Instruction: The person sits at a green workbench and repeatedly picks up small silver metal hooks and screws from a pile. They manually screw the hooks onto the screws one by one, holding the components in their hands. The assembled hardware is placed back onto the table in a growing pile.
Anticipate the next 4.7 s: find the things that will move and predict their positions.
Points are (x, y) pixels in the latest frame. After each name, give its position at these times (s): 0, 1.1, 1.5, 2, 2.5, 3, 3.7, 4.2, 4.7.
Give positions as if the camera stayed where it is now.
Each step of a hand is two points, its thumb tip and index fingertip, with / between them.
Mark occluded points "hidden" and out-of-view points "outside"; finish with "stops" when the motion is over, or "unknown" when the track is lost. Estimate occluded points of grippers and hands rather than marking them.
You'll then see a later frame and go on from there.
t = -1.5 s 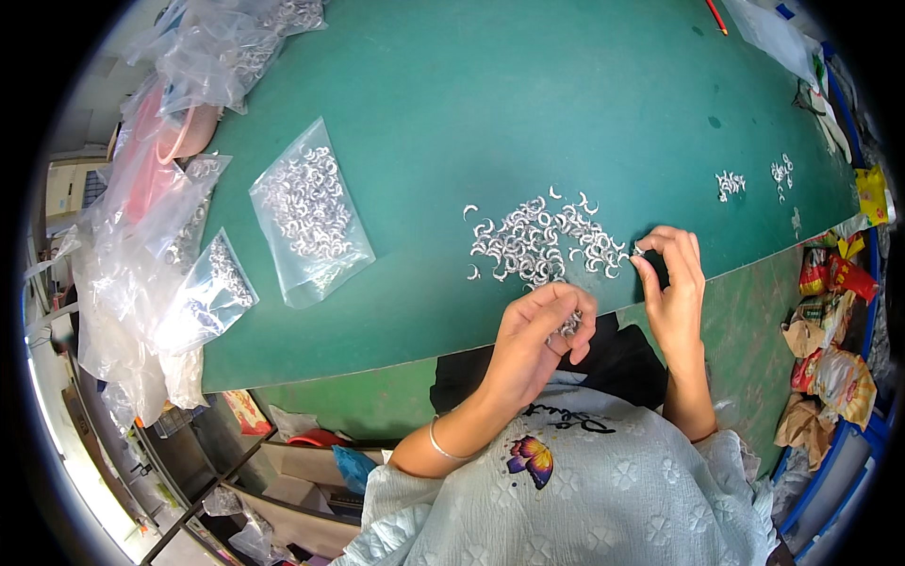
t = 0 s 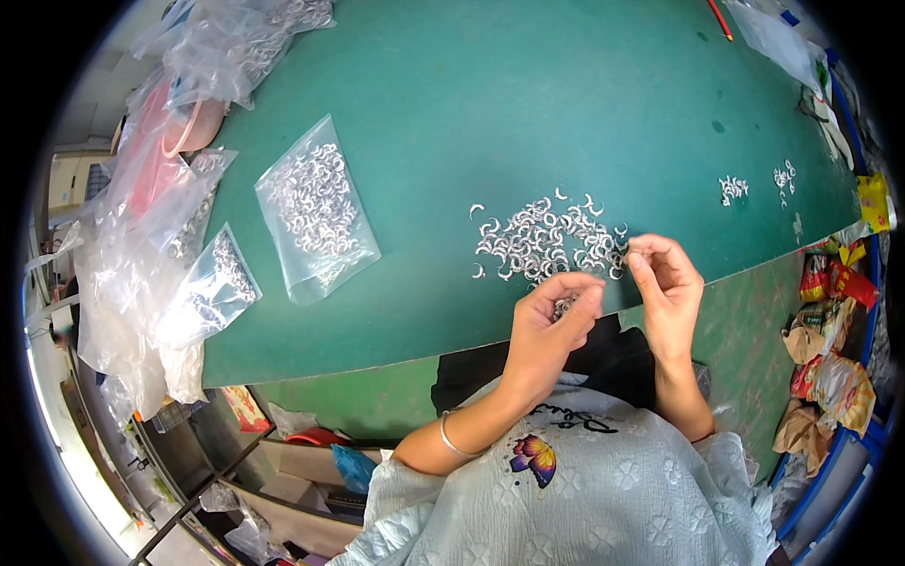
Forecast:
handful of silver hooks: (564, 304) (547, 302) (553, 300) (550, 297) (550, 294) (564, 295) (554, 296) (558, 305) (555, 325)
small silver hook: (625, 255) (598, 267) (593, 275) (594, 276) (596, 280) (598, 297) hidden hidden hidden
small silver hook: hidden hidden hidden hidden hidden (603, 280) (612, 282) (605, 288) (570, 328)
left hand: (592, 289)/(601, 284) (580, 289)/(581, 271) (588, 289)/(581, 268) (584, 287)/(585, 275) (580, 285)/(586, 275) (584, 295)/(595, 289) (578, 287)/(589, 281) (592, 299)/(591, 286) (559, 322)/(562, 323)
right hand: (628, 260)/(630, 248) (607, 271)/(607, 265) (606, 274)/(606, 269) (601, 279)/(605, 270) (596, 294)/(597, 268) (602, 293)/(602, 271) (625, 279)/(627, 265) (611, 292)/(620, 278) (575, 279)/(571, 231)

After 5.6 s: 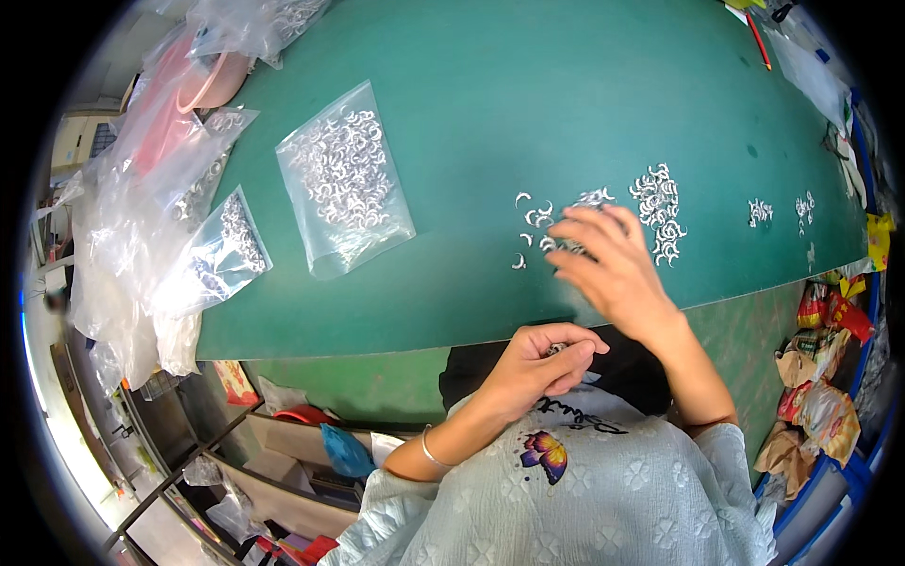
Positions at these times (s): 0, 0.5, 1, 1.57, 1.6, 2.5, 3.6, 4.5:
handful of silver hooks: (557, 348) (542, 349) (530, 340) (525, 335) (523, 335) (519, 319) (521, 304) (532, 339)
large pile of silver hooks: (622, 219) (644, 201) stops
small silver hook: hidden (565, 235) (575, 230) (582, 252) (582, 261) (565, 300) hidden hidden
small silver hook: hidden hidden hidden hidden hidden hidden (564, 278) (552, 305)
left hand: (588, 344)/(602, 353) (571, 343)/(589, 348) (559, 333)/(579, 335) (553, 324)/(568, 315) (552, 321)/(564, 308) (552, 310)/(561, 301) (549, 293)/(555, 277) (543, 305)/(559, 302)
right hand: (572, 279)/(564, 259) (574, 250)/(577, 232) (588, 241)/(579, 228) (591, 254)/(586, 237) (589, 262)/(584, 244) (579, 291)/(574, 275) (576, 282)/(575, 262) (583, 247)/(586, 242)

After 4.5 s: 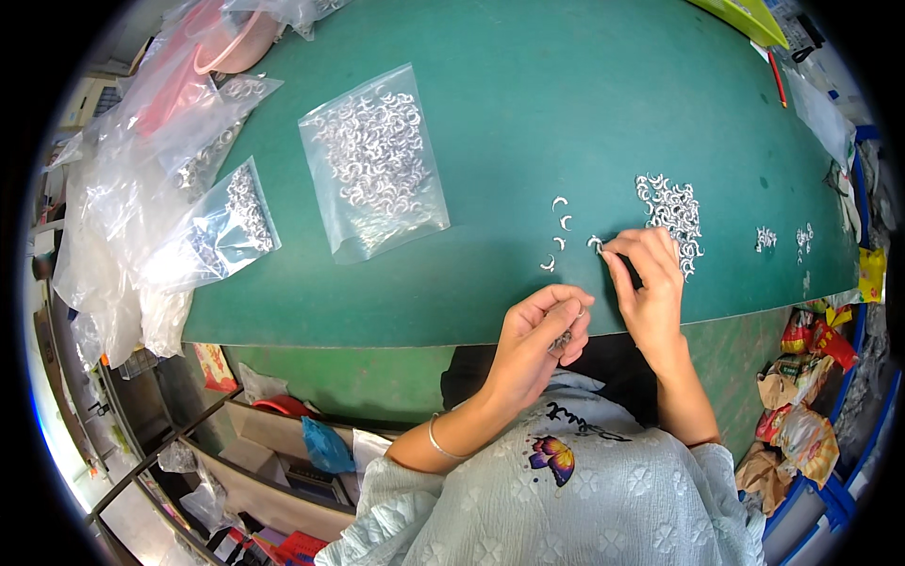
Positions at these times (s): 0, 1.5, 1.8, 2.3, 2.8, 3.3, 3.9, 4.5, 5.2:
handful of silver hooks: (560, 341) (553, 310) (556, 313) (558, 348) (531, 323) (540, 316) (529, 306) (532, 313) (535, 317)
small silver hook: (595, 243) (613, 256) (603, 296) hidden hidden hidden hidden hidden hidden
small silver hook: (549, 263) (549, 263) (549, 263) (549, 263) (568, 270) (576, 301) hidden hidden hidden
small silver hook: (560, 242) (560, 242) (560, 242) (560, 242) (560, 242) (560, 242) (560, 263) (577, 298) (575, 305)
left hand: (574, 308)/(589, 306) (582, 301)/(590, 292) (593, 307)/(594, 292) (562, 332)/(573, 333) (540, 295)/(558, 298) (571, 310)/(572, 306) (555, 301)/(559, 287) (563, 303)/(569, 291) (563, 307)/(574, 293)
right hand: (610, 256)/(615, 251) (617, 268)/(626, 258) (610, 300)/(621, 282) (587, 287)/(591, 262) (575, 278)/(576, 270) (586, 308)/(586, 297) (570, 269)/(576, 261) (582, 304)/(591, 294) (578, 248)/(575, 223)

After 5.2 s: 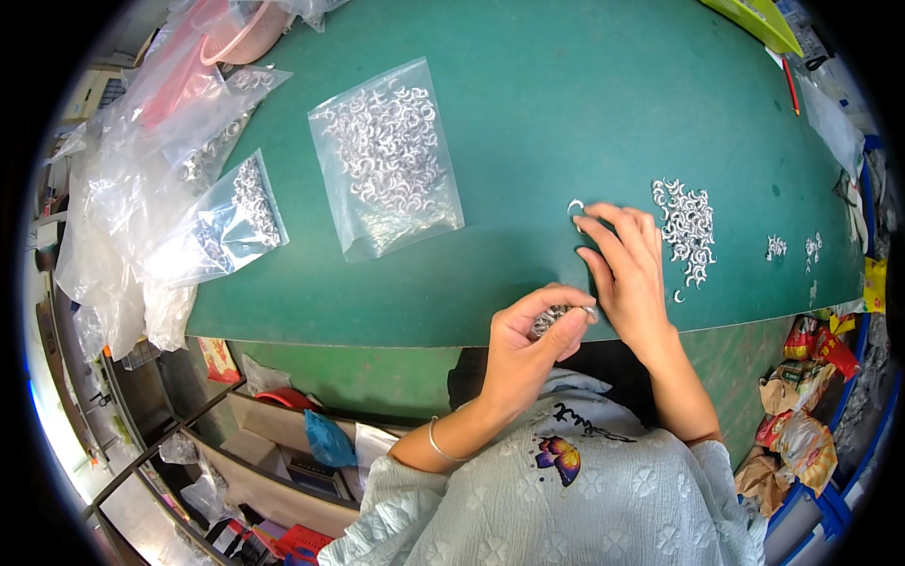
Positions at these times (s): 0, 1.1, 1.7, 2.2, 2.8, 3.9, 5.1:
handful of silver hooks: (549, 321) (554, 325) (553, 330) (555, 320) (561, 314) (569, 312) (583, 329)
small silver hook: (590, 311) (591, 323) (588, 331) hidden hidden hidden hidden
small silver hook: (580, 225) (610, 258) (613, 271) (602, 299) hidden hidden hidden
small silver hook: (574, 204) (574, 204) (574, 204) (574, 204) (574, 204) (611, 297) hidden
left hand: (577, 312)/(588, 298) (578, 321)/(591, 314) (577, 329)/(591, 320) (594, 325)/(589, 298) (570, 302)/(577, 293) (605, 307)/(606, 302) (584, 291)/(602, 304)
right hand: (591, 251)/(590, 227) (617, 263)/(618, 250) (623, 278)/(621, 266) (613, 301)/(614, 288) (597, 242)/(598, 216) (618, 302)/(620, 292) (685, 236)/(692, 224)

